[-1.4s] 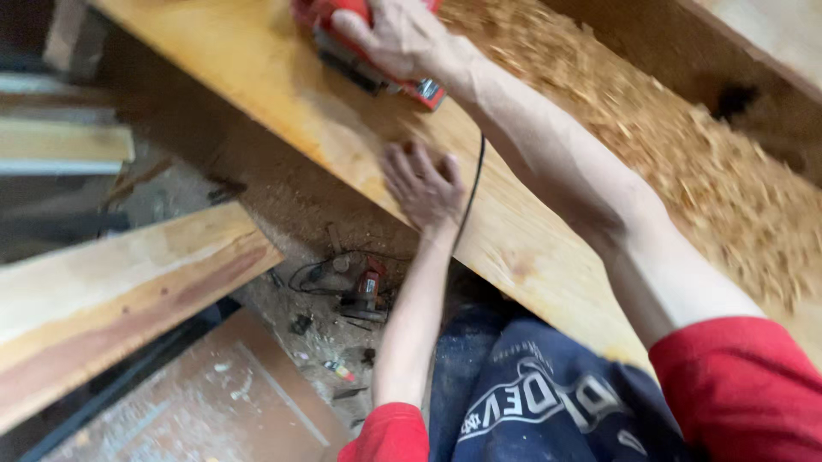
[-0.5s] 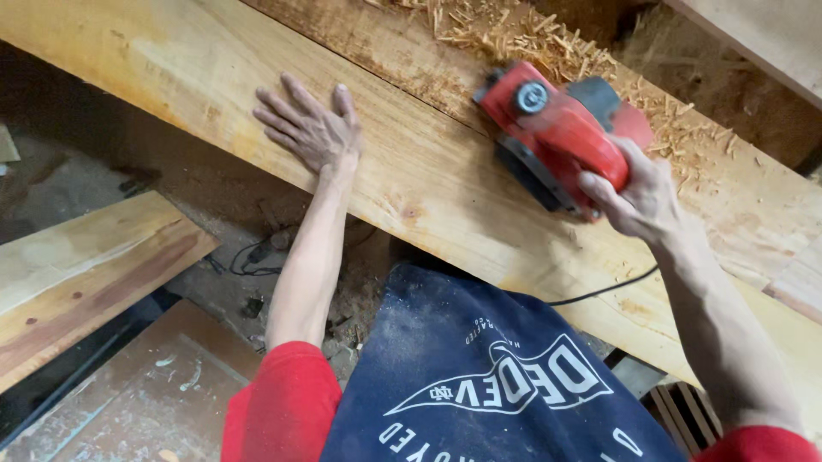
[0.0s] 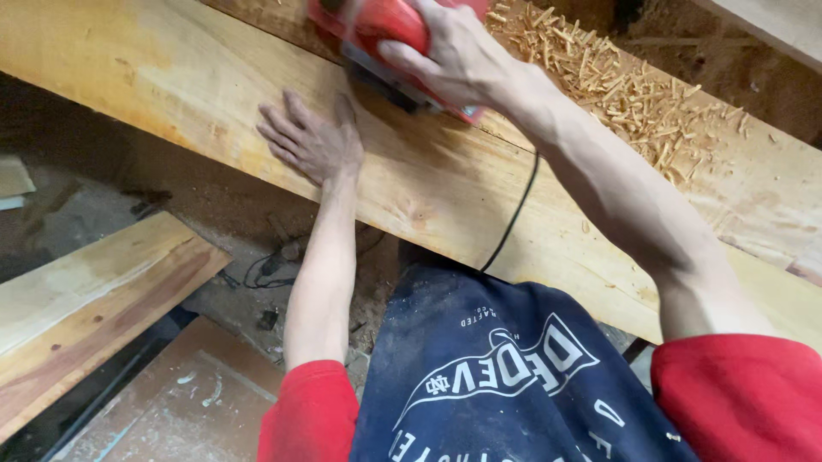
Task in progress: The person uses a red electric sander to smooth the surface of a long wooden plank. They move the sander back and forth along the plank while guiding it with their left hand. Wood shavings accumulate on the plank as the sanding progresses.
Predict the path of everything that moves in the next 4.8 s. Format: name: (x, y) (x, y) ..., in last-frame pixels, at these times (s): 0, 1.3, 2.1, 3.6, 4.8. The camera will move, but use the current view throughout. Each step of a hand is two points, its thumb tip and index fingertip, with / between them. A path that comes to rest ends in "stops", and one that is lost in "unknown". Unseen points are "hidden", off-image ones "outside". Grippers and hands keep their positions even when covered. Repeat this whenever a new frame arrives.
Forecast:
red electric planer: (389, 36) (639, 157) (295, 39) outside (111, 105)
left hand: (345, 107)/(283, 90) (338, 97)/(284, 89) (314, 111)/(265, 103) (133, 88)/(106, 78) (88, 129)/(93, 118)
right hand: (383, 44)/outside (652, 195)/(684, 149) (304, 53)/outside outside (99, 102)/(104, 68)

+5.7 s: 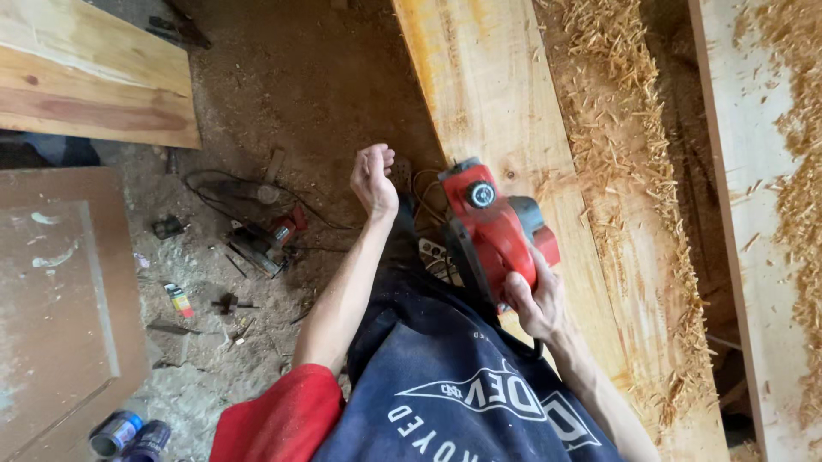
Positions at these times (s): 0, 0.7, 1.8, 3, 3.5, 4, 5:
red electric planer: (496, 237) outside outside (602, 74) (550, 194) outside (621, 253)
left hand: (374, 151)/(386, 150) (376, 87)/(383, 83) (491, 101)/(482, 65) (481, 102)/(476, 71) (474, 92)/(465, 62) (478, 94)/(467, 67) (487, 99)/(468, 59)
right hand: (511, 273)/(512, 236) outside outside (600, 72)/(609, 58) (543, 220)/(565, 193) outside (609, 288)/(637, 259)

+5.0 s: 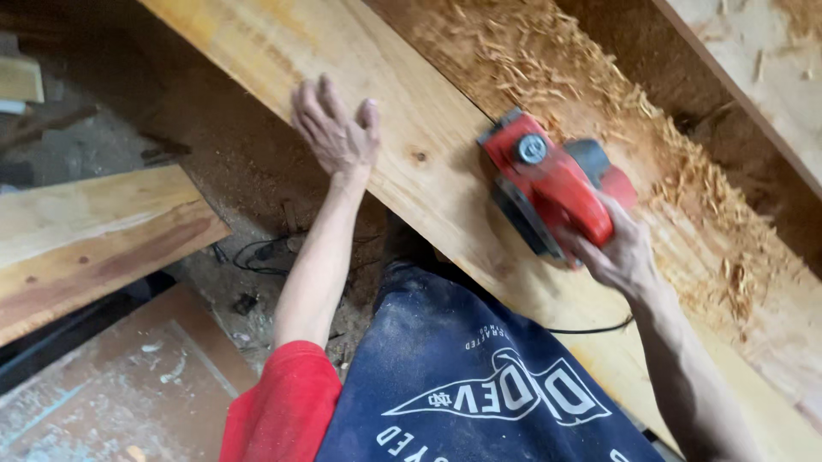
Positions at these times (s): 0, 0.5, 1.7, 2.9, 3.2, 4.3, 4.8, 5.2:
red electric planer: (557, 190) outside outside (350, 105) (298, 58) (203, 47) (145, 20) (152, 14)
left hand: (365, 95)/(318, 74) (354, 103)/(313, 77) (235, 23)/outside outside outside (191, 71)/(198, 63) (236, 108)/(249, 104) (216, 103)/(224, 99)
right hand: (561, 233)/(577, 188) outside (295, 20)/outside (364, 137)/(374, 108) (311, 83)/(320, 44) (211, 62)/(209, 22) (151, 37)/(157, 2) unknown

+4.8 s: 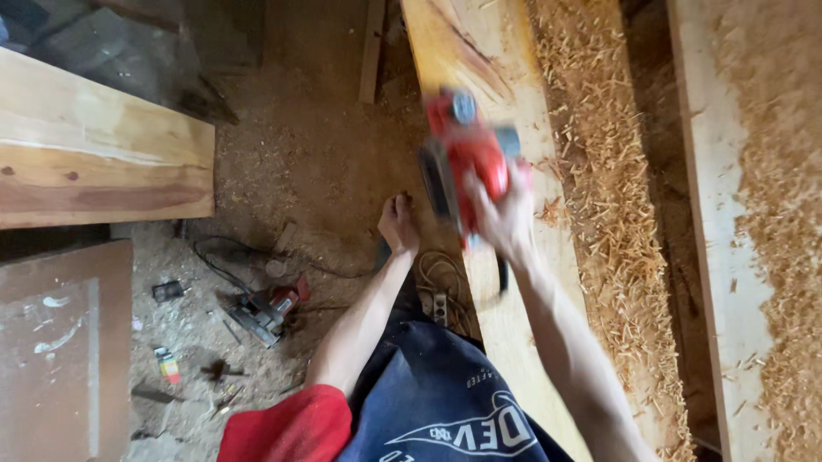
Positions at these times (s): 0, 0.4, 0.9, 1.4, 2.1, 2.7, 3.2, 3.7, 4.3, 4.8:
red electric planer: (467, 164) (483, 171) (503, 179) (553, 247) (556, 67) (596, 334) (561, 4) (583, 67) (600, 339) (570, 125)
left hand: (400, 195)/(404, 193) (387, 180)/(389, 177) (395, 165)/(393, 154) (474, 151)/(467, 123) (481, 157)/(462, 119) (500, 158)/(473, 114) (507, 158)/(474, 117) (499, 163)/(468, 118) (500, 153)/(472, 109) (494, 157)/(472, 114)

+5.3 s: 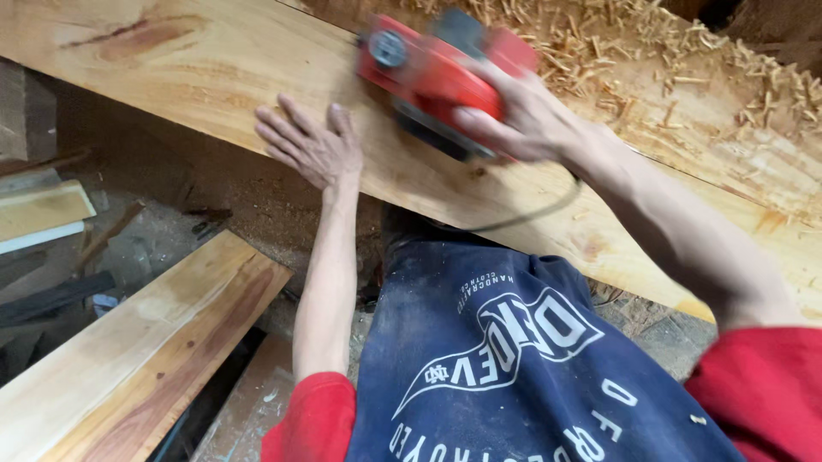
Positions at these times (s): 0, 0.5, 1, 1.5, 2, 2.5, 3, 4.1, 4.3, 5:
red electric planer: (443, 87) (608, 187) (309, 40) outside outside (220, 79) outside outside outside (339, 70)
left hand: (330, 105)/(273, 97) (351, 107)/(295, 97) (285, 86)/(227, 74) (62, 15)/(2, 17) (53, 50)/(16, 58) (67, 58)/(36, 61) (47, 65)/(26, 65) (189, 144)/(195, 146) (152, 146)/(151, 146) (108, 4)/outside
right hand: (472, 122)/(459, 72) (635, 232)/(634, 183) (316, 51)/(314, 4) outside outside (236, 104)/(247, 84) outside outside outside (358, 109)/(366, 57)

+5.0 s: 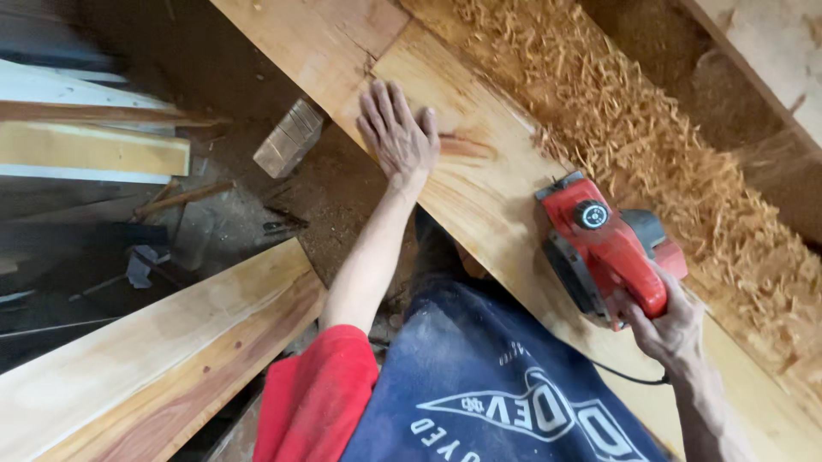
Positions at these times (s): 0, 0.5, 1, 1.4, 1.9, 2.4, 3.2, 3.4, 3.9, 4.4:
red electric planer: (609, 253) outside outside (645, 208) outside outside (676, 150) (594, 40) (737, 181) (737, 153)
left hand: (429, 113)/(390, 85) (429, 112)/(391, 84) (426, 111)/(388, 82) (440, 93)/(393, 65) (451, 88)/(402, 56) (449, 96)/(404, 63) (511, 109)/(463, 70) (511, 114)/(462, 73) (503, 109)/(460, 72) (499, 106)/(461, 69)
right hand: (618, 293)/(642, 257) outside (438, 10)/outside (646, 244)/(681, 203) outside (514, 26)/outside (676, 184)/(707, 129) (586, 52)/(599, 14) (737, 222)/(776, 170) (734, 194)/(761, 137)

